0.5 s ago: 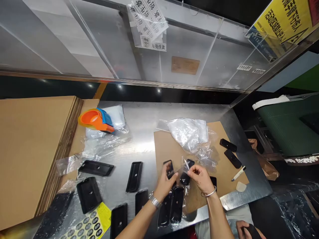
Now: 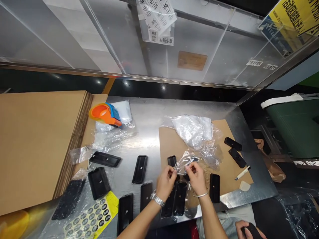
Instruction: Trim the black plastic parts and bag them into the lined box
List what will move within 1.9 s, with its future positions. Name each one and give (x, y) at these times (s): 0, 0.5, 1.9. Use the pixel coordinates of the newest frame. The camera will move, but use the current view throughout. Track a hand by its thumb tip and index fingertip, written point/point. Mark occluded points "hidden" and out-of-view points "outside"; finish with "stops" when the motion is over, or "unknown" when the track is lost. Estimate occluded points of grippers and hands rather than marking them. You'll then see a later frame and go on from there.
small clear plastic bag: (184, 161) (164, 150) (173, 161)
left hand: (177, 171)/(176, 172) (160, 161)/(162, 159) (173, 177)/(176, 173)
right hand: (185, 167)/(187, 172) (178, 171)/(178, 171) (183, 173)/(184, 168)

